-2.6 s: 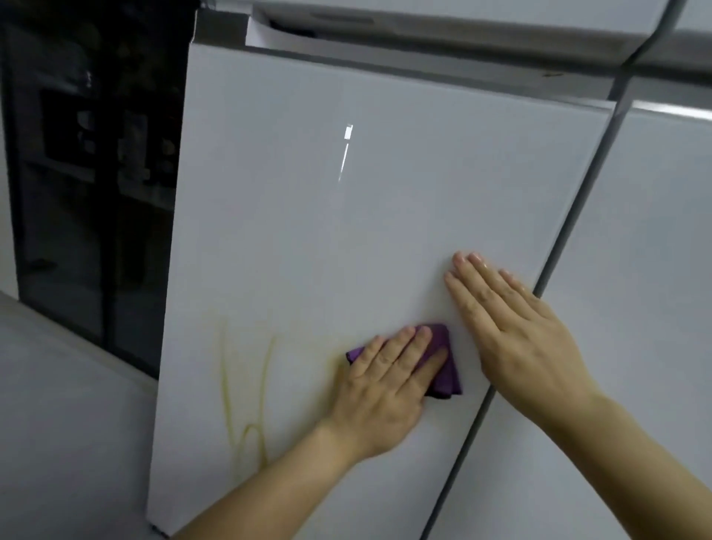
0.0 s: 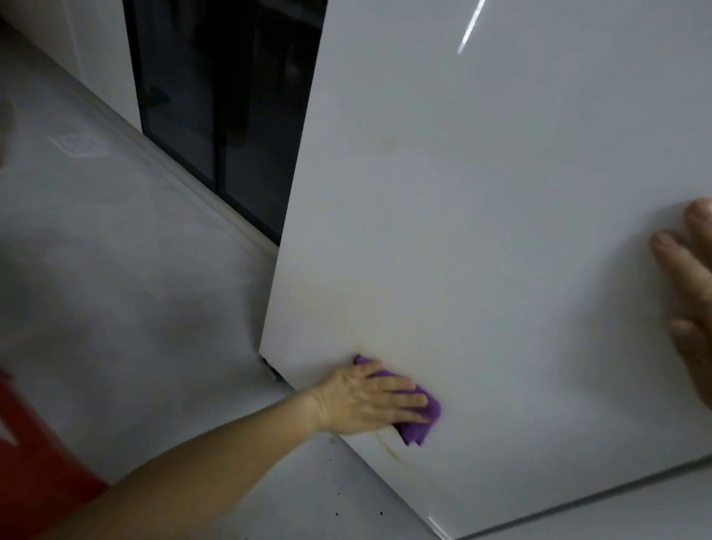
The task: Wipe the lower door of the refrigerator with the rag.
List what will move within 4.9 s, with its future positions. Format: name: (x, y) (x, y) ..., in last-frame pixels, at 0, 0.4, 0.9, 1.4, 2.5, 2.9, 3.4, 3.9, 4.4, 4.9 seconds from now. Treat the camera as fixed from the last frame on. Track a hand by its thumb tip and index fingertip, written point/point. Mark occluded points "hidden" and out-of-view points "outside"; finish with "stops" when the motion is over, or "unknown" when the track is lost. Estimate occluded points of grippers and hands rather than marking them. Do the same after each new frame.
purple rag with black trim: hidden hidden hidden (357, 391) (458, 512) outside outside (463, 424) (294, 349) (466, 526)

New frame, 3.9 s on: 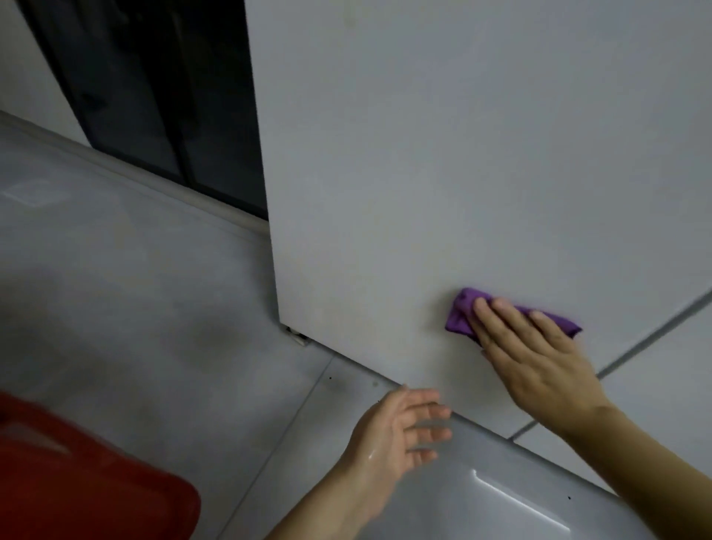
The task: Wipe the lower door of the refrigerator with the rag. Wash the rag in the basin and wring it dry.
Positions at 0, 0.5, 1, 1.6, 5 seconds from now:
purple rag with black trim: (501, 318) (314, 305) (525, 415) (308, 259) hidden
left hand: (410, 386)/(444, 398) (341, 397)/(363, 411) (413, 399)/(428, 404) (332, 354)/(353, 357) unknown
right hand: (504, 343)/(479, 309) (317, 327)/(289, 306) (537, 414)/(506, 383) (302, 280)/(281, 257) unknown

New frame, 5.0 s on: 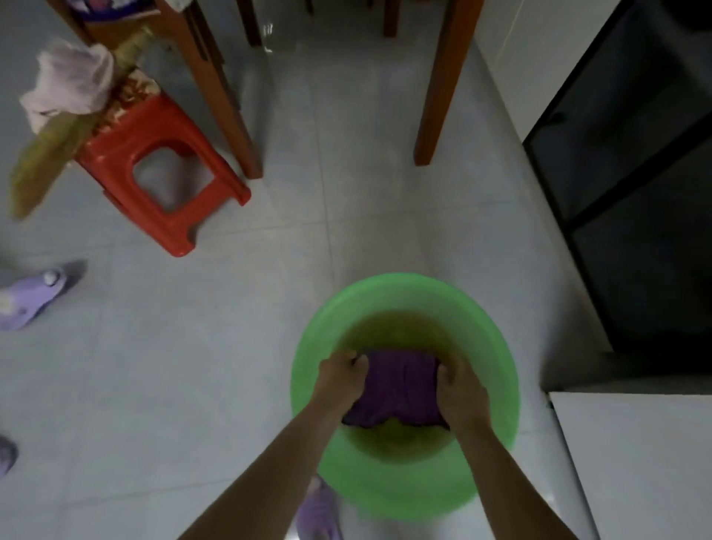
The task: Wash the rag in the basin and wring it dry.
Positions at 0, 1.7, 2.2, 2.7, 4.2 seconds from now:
purple rag with black trim: (398, 387) (385, 380) (378, 369) (388, 380) (400, 399)
right hand: (441, 367)/(449, 354) (400, 380)/(407, 358) (341, 362)/(354, 391) (393, 417)/(402, 363) (388, 424)/(409, 415)

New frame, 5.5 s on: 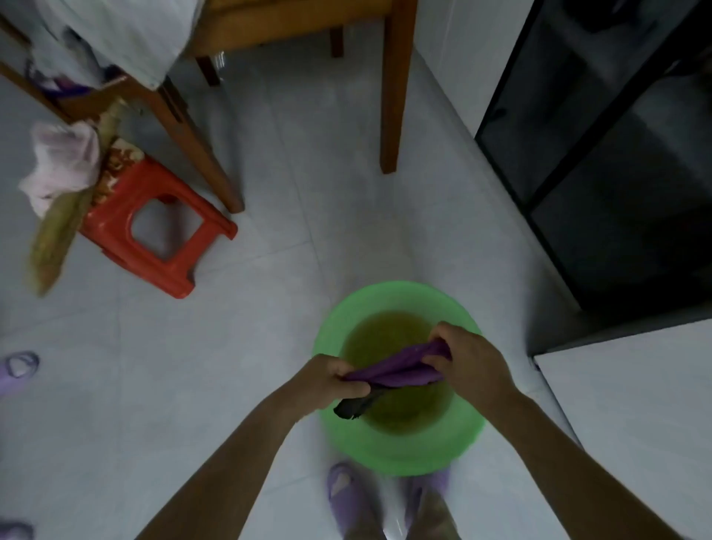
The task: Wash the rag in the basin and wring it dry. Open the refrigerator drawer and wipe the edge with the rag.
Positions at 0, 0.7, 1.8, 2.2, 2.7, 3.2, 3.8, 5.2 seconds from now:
purple rag with black trim: (392, 374) (612, 517) hidden hidden hidden hidden hidden hidden
left hand: (364, 385)/(360, 385) (630, 488)/(616, 476) outside outside unknown
right hand: (424, 352)/(430, 341) (711, 496)/(597, 474) unknown

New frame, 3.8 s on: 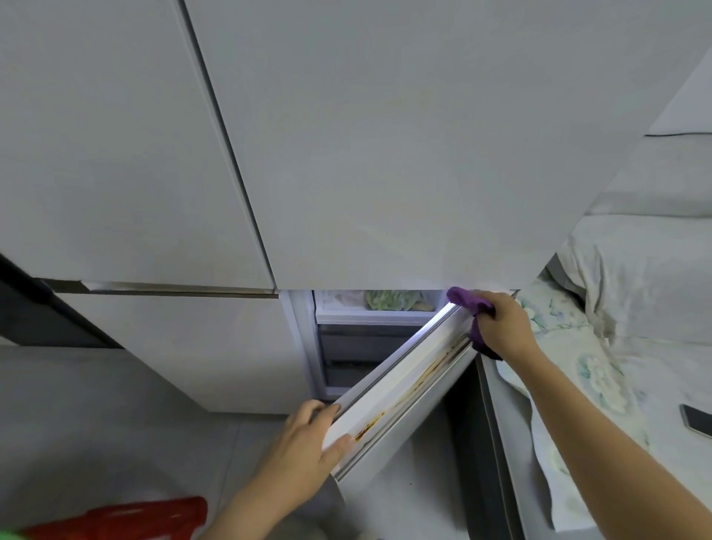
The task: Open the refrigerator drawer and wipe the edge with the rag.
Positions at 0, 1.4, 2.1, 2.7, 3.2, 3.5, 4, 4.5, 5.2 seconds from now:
purple rag with black trim: (476, 316) (480, 327) (487, 313) (419, 364) (374, 424) (367, 434) (366, 442) (347, 442) (350, 444)
white refrigerator door with grooved top edge: (412, 392) (381, 377) (400, 387) (403, 400) (413, 394) (407, 393) stops
left hand: (359, 436)/(341, 400) (323, 380)/(296, 337) (350, 453)/(322, 399) (350, 459)/(323, 407) (346, 437)/(331, 410) (343, 420)/(354, 400) (334, 422)/(346, 402) (338, 423)/(346, 414) (328, 408)/(335, 389)
right hand: (484, 314)/(466, 296) (485, 316)/(488, 305) (495, 305)/(482, 293) (425, 348)/(414, 342) (366, 391)/(360, 390) (375, 389)/(355, 400) (378, 429)/(365, 417) (360, 424)/(351, 408) (357, 425)/(355, 421)

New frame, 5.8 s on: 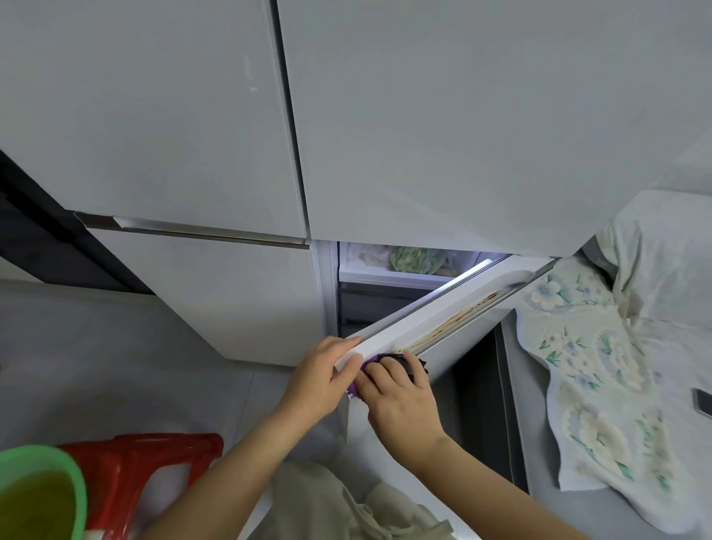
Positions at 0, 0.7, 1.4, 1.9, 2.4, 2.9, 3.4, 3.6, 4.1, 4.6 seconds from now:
purple rag with black trim: (386, 369) (453, 330) (517, 290) (515, 289) (446, 351) (430, 391) (383, 385) (398, 381) (383, 349) (470, 305)
white refrigerator door with grooved top edge: (439, 347) (429, 359) (435, 349) (434, 346) (431, 352) (440, 340) (441, 335) (441, 335) (432, 329) (416, 343)
left hand: (359, 352)/(361, 335) (360, 360)/(363, 339) (368, 371)/(369, 351) (372, 370)/(372, 352) (379, 384)/(377, 362) (386, 366)/(394, 343) (378, 354)/(370, 358) (362, 356)/(348, 362) (359, 363)/(347, 363) (358, 374)/(344, 334)
right hand: (375, 392)/(361, 372) (452, 360)/(438, 336) (519, 320)/(516, 294) (509, 304)/(503, 303) (434, 365)/(427, 368) (453, 385)/(417, 363) (386, 380)/(380, 381) (420, 362)/(416, 356) (366, 406)/(357, 374) (479, 328)/(469, 311)

